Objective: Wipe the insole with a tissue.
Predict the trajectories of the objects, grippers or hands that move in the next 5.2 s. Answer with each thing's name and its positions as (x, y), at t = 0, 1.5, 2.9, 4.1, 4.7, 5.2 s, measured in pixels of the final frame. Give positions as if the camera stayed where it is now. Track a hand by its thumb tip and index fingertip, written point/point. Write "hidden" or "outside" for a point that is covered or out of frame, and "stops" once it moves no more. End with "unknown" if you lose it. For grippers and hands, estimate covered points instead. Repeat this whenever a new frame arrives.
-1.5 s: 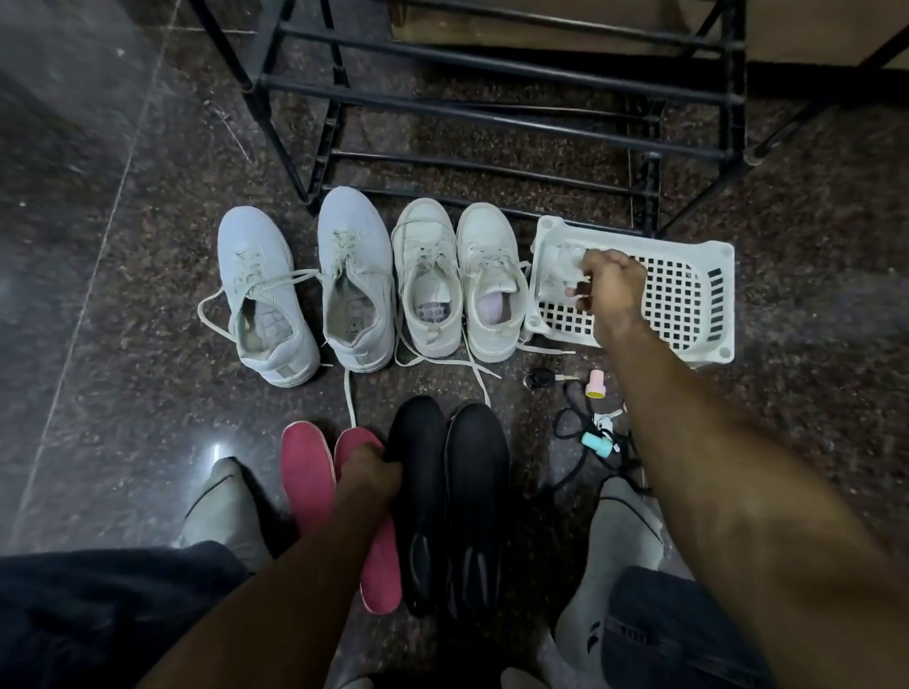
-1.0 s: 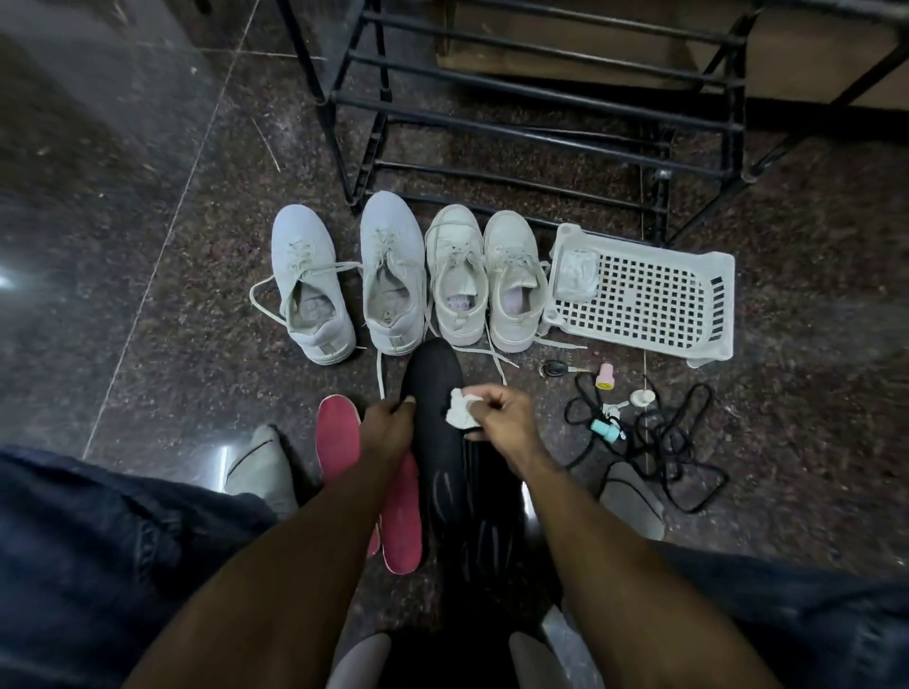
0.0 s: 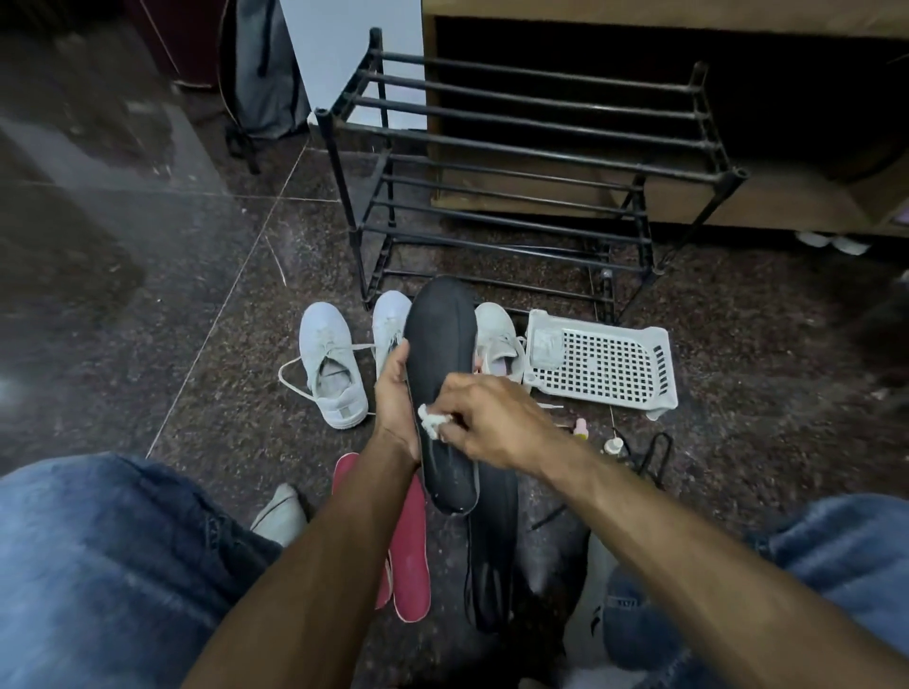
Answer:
black insole: (443, 391) (454, 384) (473, 375) (456, 337) (448, 350) (454, 330)
crumpled white tissue: (432, 420) (446, 408) (462, 407) (472, 381) (444, 382) (426, 416)
left hand: (420, 343)/(464, 350) (423, 344)/(474, 339) (442, 335)/(491, 342) (421, 308)/(480, 314) (430, 342)/(477, 341) (424, 336)/(487, 340)
right hand: (436, 417)/(426, 408) (451, 408)/(448, 402) (466, 406)/(465, 404) (479, 384)/(476, 376) (455, 397)/(436, 371) (438, 410)/(429, 413)

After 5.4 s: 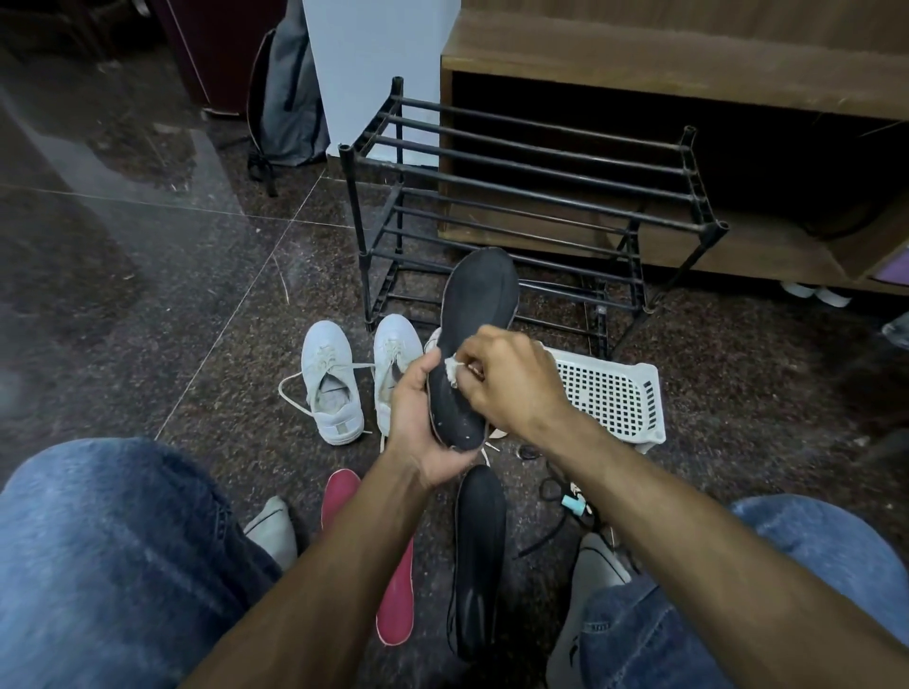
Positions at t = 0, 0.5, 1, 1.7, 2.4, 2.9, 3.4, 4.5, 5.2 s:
crumpled white tissue: (453, 371) (437, 412) (459, 403) (443, 404) (468, 374) (463, 389) (456, 386) (467, 389) (480, 412)
left hand: (446, 356)/(484, 367) (438, 351)/(489, 352) (443, 358)/(491, 357) (443, 359)/(484, 358) (449, 363)/(486, 356) (435, 336)/(485, 344) (448, 339)/(504, 352) (449, 348)/(499, 352) (447, 348)/(494, 358)
right hand: (458, 358)/(456, 356) (448, 410)/(449, 417) (466, 402)/(474, 405) (449, 400)/(448, 404) (472, 366)/(469, 365) (459, 389)/(446, 352) (452, 383)/(458, 383) (470, 385)/(473, 389) (483, 407)/(487, 412)

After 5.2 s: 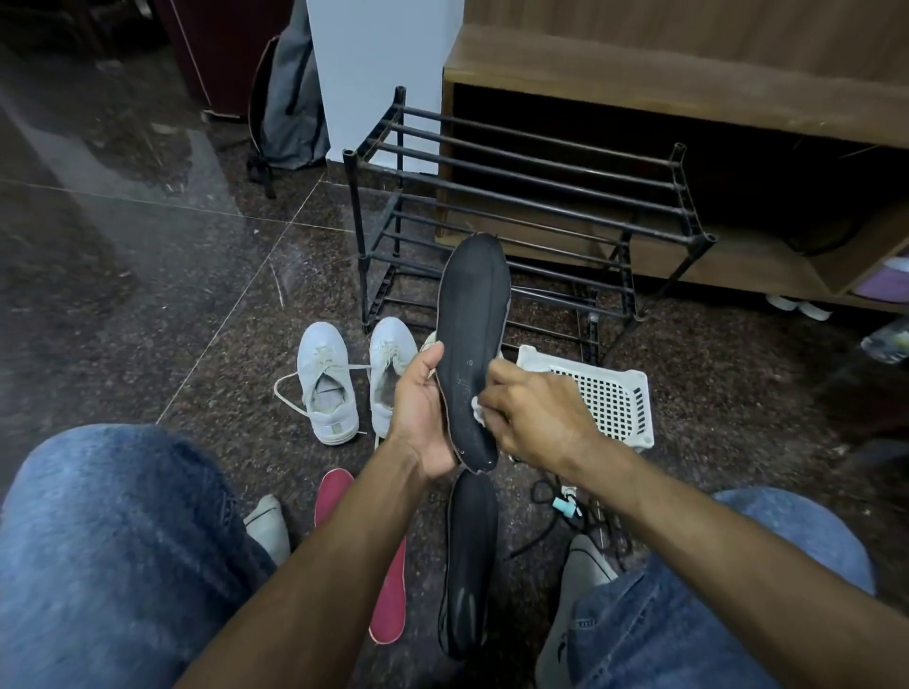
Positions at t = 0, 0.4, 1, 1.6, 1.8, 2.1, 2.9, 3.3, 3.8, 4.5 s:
black insole: (470, 349) (448, 324) (479, 356) (481, 355) (484, 365) (455, 368) (449, 372) (453, 438) (471, 461) (478, 465)
crumpled white tissue: (477, 409) (461, 437) (469, 360) (471, 384) (488, 361) (457, 395) (425, 404) (426, 397) (446, 334) (491, 338)
left hand: (446, 347)/(491, 358) (420, 319)/(476, 334) (456, 354)/(505, 359) (455, 361)/(501, 366) (466, 364)/(503, 369) (453, 319)/(480, 336) (413, 333)/(476, 342) (414, 336)/(458, 341) (437, 356)/(483, 358) (453, 360)/(500, 370)
right hand: (481, 404)/(484, 410) (469, 436)/(476, 441) (471, 357)/(478, 362) (471, 380)/(477, 387) (489, 347)/(489, 355) (468, 405)/(451, 382) (429, 404)/(425, 402) (432, 395)/(423, 388) (455, 334)/(454, 335) (497, 333)/(495, 338)

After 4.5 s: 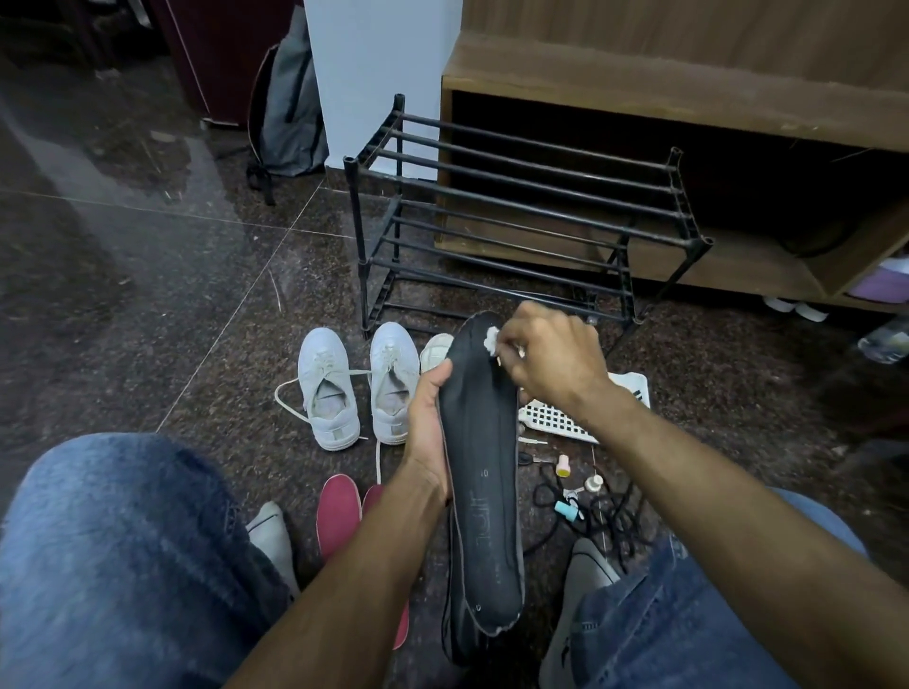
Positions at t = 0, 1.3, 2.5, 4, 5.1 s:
black insole: (481, 469) (446, 359) (469, 369) (472, 368) (460, 358)
crumpled white tissue: (493, 342) (468, 376) (480, 348) (475, 352) (445, 391)
left hand: (456, 365)/(503, 374) (433, 341)/(488, 352) (448, 355)/(502, 361) (454, 356)/(498, 359) (437, 360)/(485, 369)
right hand: (499, 338)/(497, 343) (481, 384)/(466, 365) (482, 343)/(477, 344) (488, 356)/(477, 353) (450, 386)/(445, 379)

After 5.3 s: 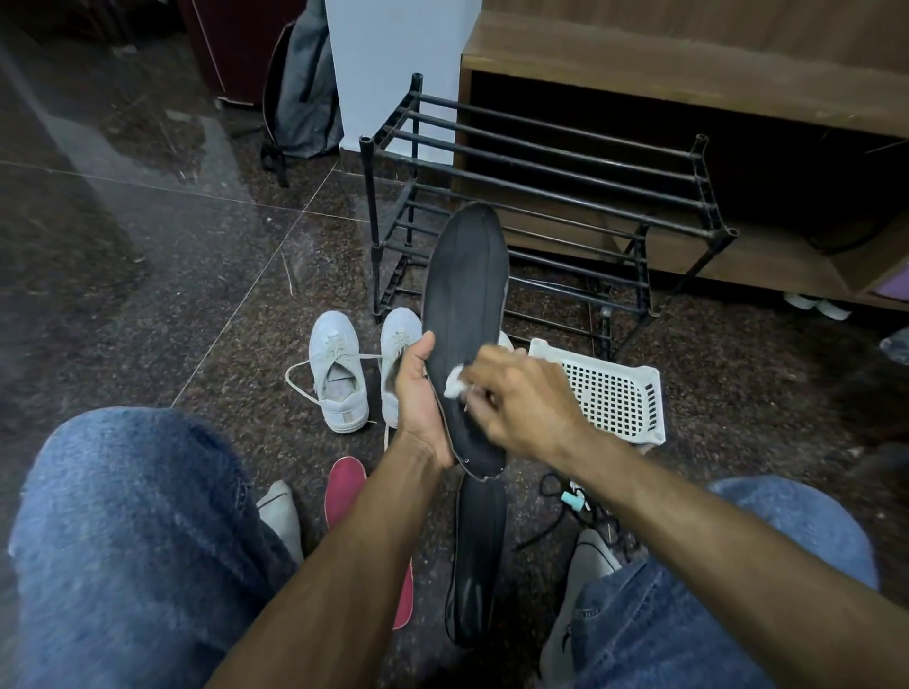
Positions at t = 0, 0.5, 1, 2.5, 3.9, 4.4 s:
black insole: (464, 335) (460, 333) (445, 314) (484, 327) (492, 350) (500, 357)
crumpled white tissue: (454, 382) (462, 424) (481, 408) (488, 348) (489, 344) (501, 345)
left hand: (440, 335)/(492, 342) (435, 336)/(494, 348) (423, 319)/(496, 327) (478, 361)/(509, 357) (474, 363)/(512, 364) (483, 361)/(519, 369)
right hand: (465, 385)/(463, 385) (470, 433)/(471, 436) (482, 412)/(480, 403) (493, 345)/(496, 349) (495, 343)/(494, 345) (508, 339)/(501, 338)

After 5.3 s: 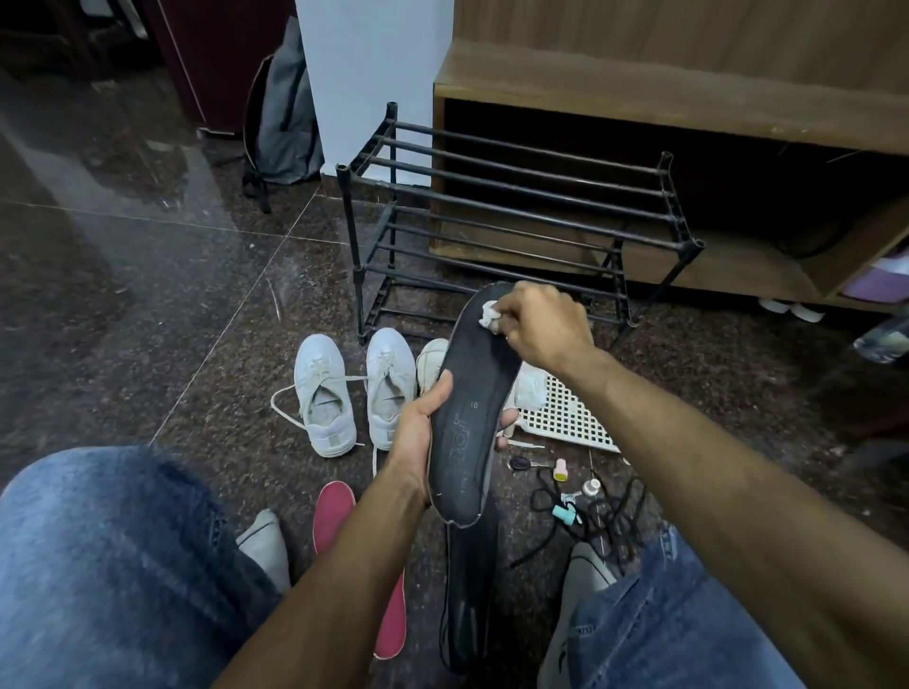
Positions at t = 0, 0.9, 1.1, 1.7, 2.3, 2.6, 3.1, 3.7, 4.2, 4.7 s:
black insole: (472, 403) (446, 369) (415, 368) (408, 398) (440, 391) (450, 399) (438, 400) (433, 393) (434, 419) (433, 519)
crumpled white tissue: (490, 315) (449, 396) (432, 457) (430, 456) (440, 464) (445, 402) (428, 419) (431, 417) (471, 492) (489, 501)
left hand: (456, 374)/(503, 394) (419, 363)/(470, 370) (390, 367)/(446, 373) (407, 386)/(455, 396) (417, 391)/(471, 404) (429, 393)/(476, 403) (406, 389)/(468, 395) (402, 392)/(460, 392) (415, 423)/(434, 424) (418, 527)/(425, 527)
right hand: (494, 316)/(489, 307) (450, 395)/(460, 393) (436, 457)/(437, 455) (439, 466)/(424, 463) (445, 469)/(454, 474) (450, 405)/(456, 408) (439, 425)/(438, 430) (439, 418)/(447, 424) (474, 495)/(469, 490) (492, 510)/(498, 511)

